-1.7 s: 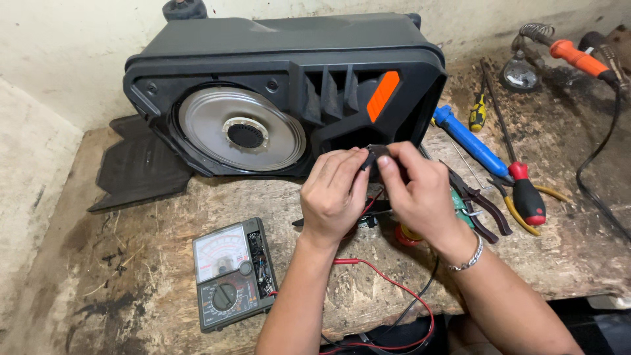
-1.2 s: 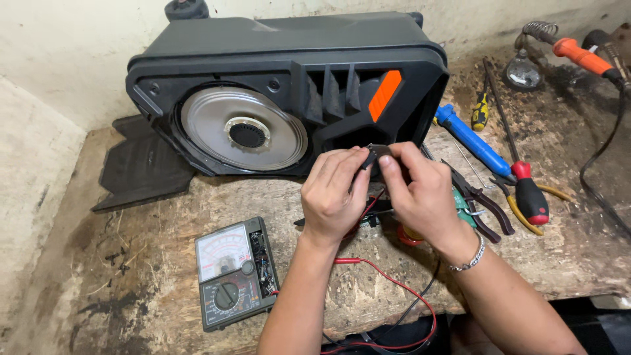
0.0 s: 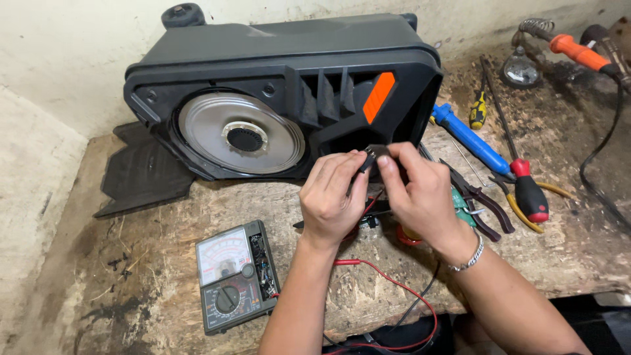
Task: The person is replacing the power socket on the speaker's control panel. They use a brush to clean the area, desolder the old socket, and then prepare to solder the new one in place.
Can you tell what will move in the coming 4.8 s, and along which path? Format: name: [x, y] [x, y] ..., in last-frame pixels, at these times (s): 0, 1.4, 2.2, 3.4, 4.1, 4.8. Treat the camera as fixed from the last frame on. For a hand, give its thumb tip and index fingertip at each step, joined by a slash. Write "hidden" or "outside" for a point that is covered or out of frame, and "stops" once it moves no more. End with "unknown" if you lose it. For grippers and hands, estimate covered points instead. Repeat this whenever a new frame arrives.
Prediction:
left hand: [367, 161]/[365, 156] [373, 163]/[372, 162] [369, 166]/[371, 164] stops

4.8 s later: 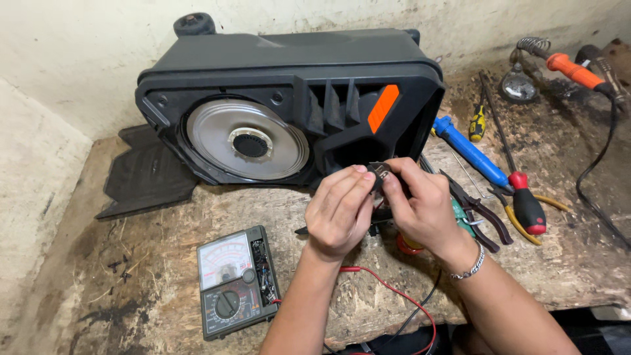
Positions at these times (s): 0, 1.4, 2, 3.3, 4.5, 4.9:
small black rocker switch: [379, 176] [366, 173] [372, 175] [367, 175] [407, 158] [404, 147]
black control panel with orange knobs: [372, 225] [372, 225] [372, 225] [372, 225] [324, 237] [292, 172]
left hand: [371, 180]/[375, 177] [359, 168]/[355, 167] [364, 170]/[359, 168] [367, 171]/[354, 163] [323, 261]/[301, 237] [333, 192]/[243, 158]
right hand: [387, 175]/[377, 174] [383, 170]/[379, 166] [387, 168]/[382, 165] [430, 163]/[420, 142] [400, 168]/[414, 142] [395, 156]/[414, 128]

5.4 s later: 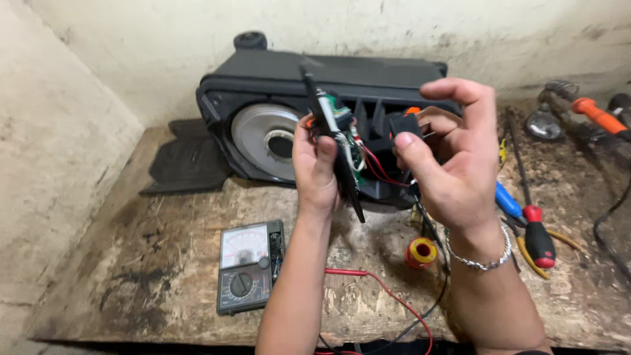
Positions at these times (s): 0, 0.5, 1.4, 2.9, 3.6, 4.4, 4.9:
small black rocker switch: [404, 127] [390, 142] [378, 175] [366, 181] [361, 183] [357, 183] [360, 190]
black control panel with orange knobs: [333, 141] [318, 161] [307, 166] [304, 169] [304, 174] [297, 176] [294, 179]
left hand: [326, 144]/[318, 116] [293, 149]/[281, 128] [258, 169]/[261, 145] [259, 173]/[258, 151] [264, 183]/[251, 168] [258, 194]/[249, 183] [254, 203]/[243, 169]
right hand: [401, 133]/[431, 93] [389, 147]/[392, 115] [376, 188]/[378, 163] [372, 190]/[369, 169] [356, 192]/[373, 181] [360, 191]/[359, 166] [359, 202]/[366, 184]

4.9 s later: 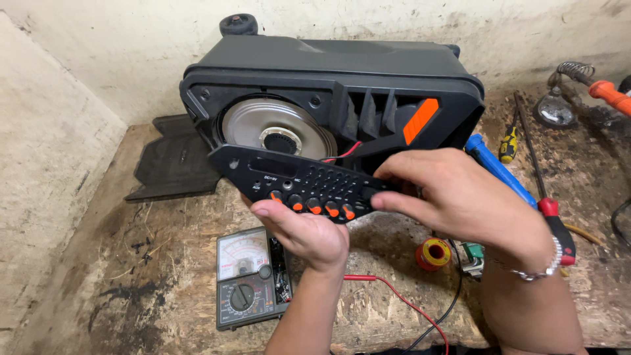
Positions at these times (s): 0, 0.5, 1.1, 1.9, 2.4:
small black rocker switch: [374, 192] [363, 184] [351, 179] [356, 184] [361, 190]
black control panel with orange knobs: [299, 183] [293, 175] [284, 172] [289, 175] [307, 164]
left hand: [254, 213]/[239, 171] [244, 198]/[247, 157] [231, 194]/[238, 158] [235, 197]/[246, 159] [314, 169]/[267, 133]
right hand: [374, 207]/[380, 185] [365, 196]/[368, 175] [347, 188]/[358, 175] [357, 192]/[367, 186] [387, 220]/[375, 197]

